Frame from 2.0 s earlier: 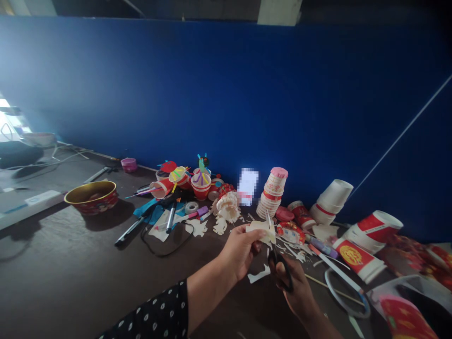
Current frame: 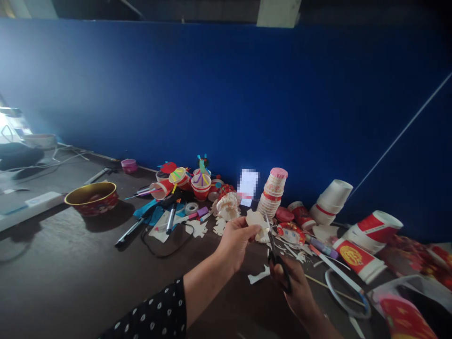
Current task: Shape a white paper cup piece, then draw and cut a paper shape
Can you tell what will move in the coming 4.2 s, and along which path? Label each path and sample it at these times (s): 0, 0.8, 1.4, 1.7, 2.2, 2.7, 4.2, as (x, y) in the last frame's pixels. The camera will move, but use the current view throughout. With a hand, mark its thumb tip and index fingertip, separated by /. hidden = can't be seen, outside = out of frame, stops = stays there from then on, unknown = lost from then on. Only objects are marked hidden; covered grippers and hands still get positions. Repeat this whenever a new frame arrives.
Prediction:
left hand: (263, 227)/(261, 226) (261, 224)/(260, 223) (260, 224)/(258, 223) (259, 224)/(258, 222) (259, 222)/(254, 223) stops

